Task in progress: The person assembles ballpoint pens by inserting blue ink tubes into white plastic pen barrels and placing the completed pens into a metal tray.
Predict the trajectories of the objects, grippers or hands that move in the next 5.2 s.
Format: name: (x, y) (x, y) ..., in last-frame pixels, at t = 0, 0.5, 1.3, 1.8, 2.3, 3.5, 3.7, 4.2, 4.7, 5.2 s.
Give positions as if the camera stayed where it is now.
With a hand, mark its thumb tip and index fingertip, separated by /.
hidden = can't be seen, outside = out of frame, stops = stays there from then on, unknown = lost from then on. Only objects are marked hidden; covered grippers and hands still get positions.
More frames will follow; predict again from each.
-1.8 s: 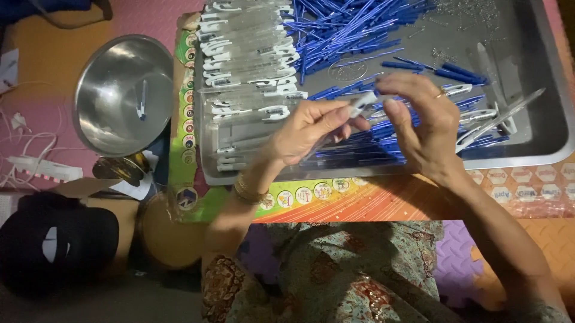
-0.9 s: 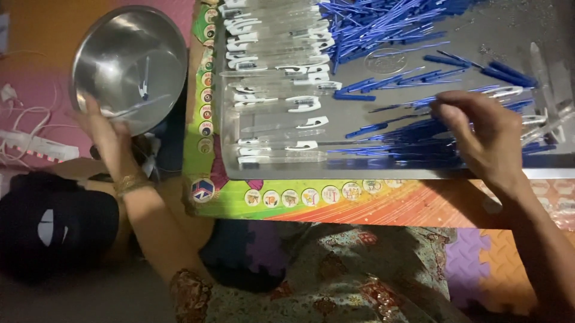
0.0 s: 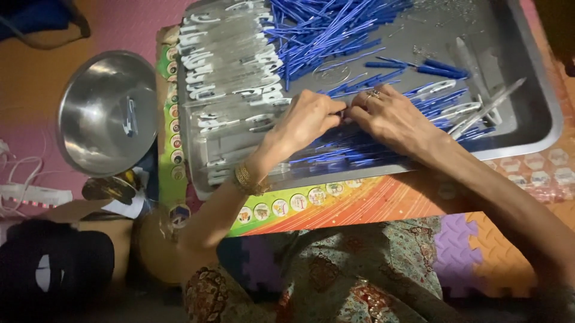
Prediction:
blue ink tube: hidden (322, 75) (335, 69) (335, 70) (409, 54) (379, 84) (382, 85) (374, 99) (369, 110) (353, 102)
clear pen barrel with white clip: hidden hidden hidden hidden hidden hidden (251, 157) (250, 152) (283, 143) (313, 122)
left hand: (340, 120)/(343, 121) (300, 95)/(303, 88) (320, 102)/(324, 88) (338, 106)/(337, 97) (333, 115)/(334, 96) (294, 137)/(291, 124) (260, 167)/(255, 155) (265, 157)/(264, 137) (300, 148)/(299, 127) (322, 129)/(326, 106)
right hand: (356, 114)/(354, 114) (348, 55)/(350, 54) (379, 62)/(383, 60) (342, 89)/(340, 84) (398, 60)/(401, 65) (377, 88)/(381, 79) (379, 89)/(382, 83) (364, 105)/(367, 98) (358, 117)/(363, 108) (350, 112)/(345, 93)

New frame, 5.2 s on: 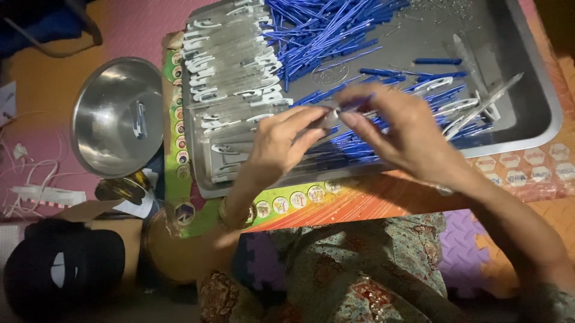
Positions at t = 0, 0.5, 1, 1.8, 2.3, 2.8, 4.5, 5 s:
clear pen barrel with white clip: (314, 126) (317, 101) (324, 104) (332, 116) (330, 117) (331, 118) (129, 95) hidden
blue pen plunger: (438, 61) (429, 56) (421, 52) (383, 79) (377, 87) (382, 88) hidden hidden
left hand: (323, 133)/(327, 110) (320, 100)/(325, 83) (332, 109)/(339, 87) (343, 121)/(348, 97) (340, 122)/(344, 96) (341, 123)/(347, 98) (155, 106)/(148, 99) (177, 113)/(174, 122)
right hand: (349, 116)/(345, 98) (459, 62)/(460, 50) (403, 75)/(406, 67) (383, 83)/(378, 70) (377, 91)/(371, 80) (374, 92)/(378, 78) (445, 82)/(445, 51) unknown

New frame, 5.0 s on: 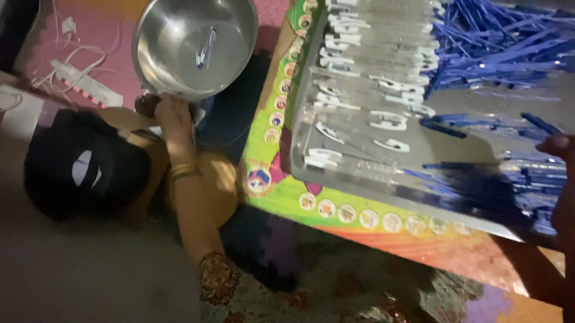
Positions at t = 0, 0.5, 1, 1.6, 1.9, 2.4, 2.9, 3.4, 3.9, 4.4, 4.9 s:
steel bowl: (195, 43) (175, 116) (160, 137) (162, 112) stops
blue ink tube: hidden hidden hidden hidden hidden hidden (365, 69) (370, 75) (370, 73) (371, 82) (405, 87)
left hand: (180, 98)/(177, 107) (223, 170)/(207, 151) (207, 191)/(201, 189) (272, 98)/(273, 83) (375, 85)/(375, 74) (381, 64)/(379, 57) (382, 78)/(406, 61) (377, 78)/(414, 69) (375, 82)/(400, 70) (363, 78)/(411, 70) (387, 91)/(426, 62)

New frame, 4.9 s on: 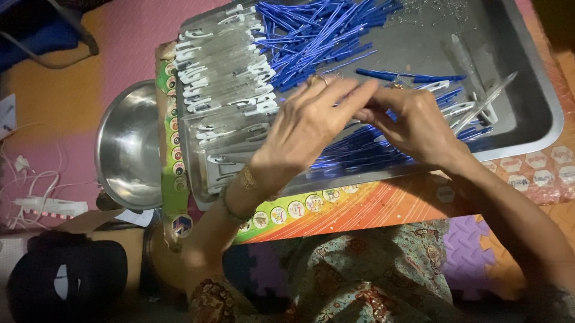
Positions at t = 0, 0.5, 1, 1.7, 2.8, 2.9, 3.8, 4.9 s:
blue ink tube: (359, 100) (395, 44) (393, 46) (399, 59) hidden hidden hidden hidden
clear pen barrel with white clip: hidden hidden (249, 137) (322, 106) (321, 107) (316, 105) (301, 109) (303, 124)
left hand: (342, 106)/(368, 79) (310, 124)/(309, 118) (256, 132)/(265, 126) (323, 111)/(331, 86) (319, 103)/(326, 76) (313, 98)/(321, 72) (306, 109)/(313, 79) (329, 123)/(328, 117)
right hand: (358, 115)/(356, 104) (372, 93)/(376, 84) (366, 99)/(371, 91) (350, 102)/(355, 88) (388, 65)/(387, 58) (400, 63)/(395, 60) (367, 76)/(367, 71) (340, 103)/(348, 89)

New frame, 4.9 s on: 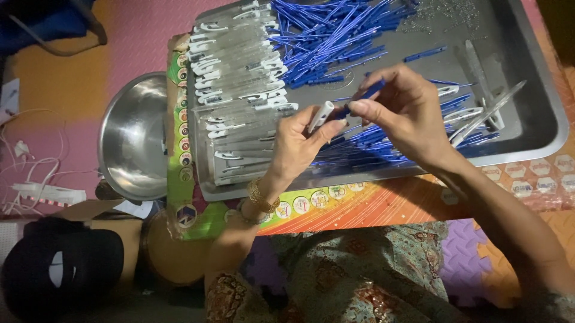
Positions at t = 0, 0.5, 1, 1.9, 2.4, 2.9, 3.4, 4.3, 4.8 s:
clear pen barrel with white clip: (314, 126) (321, 129) (325, 132) (326, 132) (329, 133) (328, 134) (328, 132) (335, 131) (322, 135)
blue pen plunger: (361, 98) (377, 94) (371, 101) (364, 102) (362, 112) (360, 114) (357, 117) (376, 108) (369, 112)
left hand: (341, 127)/(340, 120) (343, 132)/(344, 102) (341, 139)/(344, 109) (343, 138)/(345, 121) (344, 141)/(347, 123) (343, 142)/(347, 124) (342, 141)/(341, 118) (341, 139)/(348, 117) (326, 135)/(342, 129)
right hand: (355, 107)/(363, 93) (388, 89)/(387, 80) (373, 106)/(368, 86) (369, 108)/(378, 88) (369, 106)/(377, 97) (371, 107)/(375, 97) (365, 113)/(378, 104) (357, 113)/(369, 101) (368, 108)/(365, 95)

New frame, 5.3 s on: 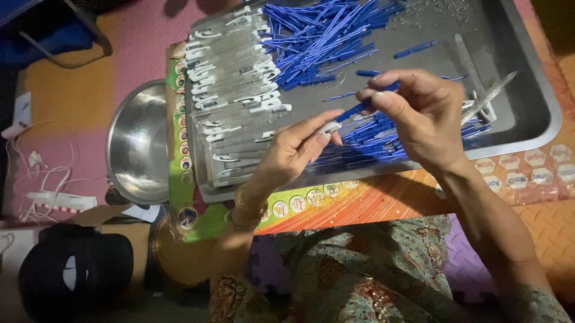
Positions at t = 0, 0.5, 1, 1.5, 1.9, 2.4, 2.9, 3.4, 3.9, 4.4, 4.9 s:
clear pen barrel with white clip: (318, 136) (318, 136) (323, 137) (320, 133) (322, 134) (325, 134) (328, 132) (331, 133) (336, 131) (339, 130) (341, 134)
left hand: (328, 138)/(342, 112) (331, 142)/(338, 112) (334, 144)/(338, 118) (334, 137)/(341, 116) (334, 141)/(341, 116) (336, 143)/(342, 116) (338, 142)/(341, 116) (340, 140)/(349, 122) (336, 133)/(353, 135) (337, 135)/(352, 125) (343, 142)/(351, 122)
right hand: (377, 96)/(373, 84) (356, 112)/(363, 100) (351, 118)/(364, 105) (358, 105)/(368, 89) (350, 108)/(363, 97) (354, 113)/(375, 107) (353, 118)/(359, 109) (353, 121)/(350, 112) (354, 111)/(359, 104) (349, 119)/(354, 114) (353, 128)/(358, 122)

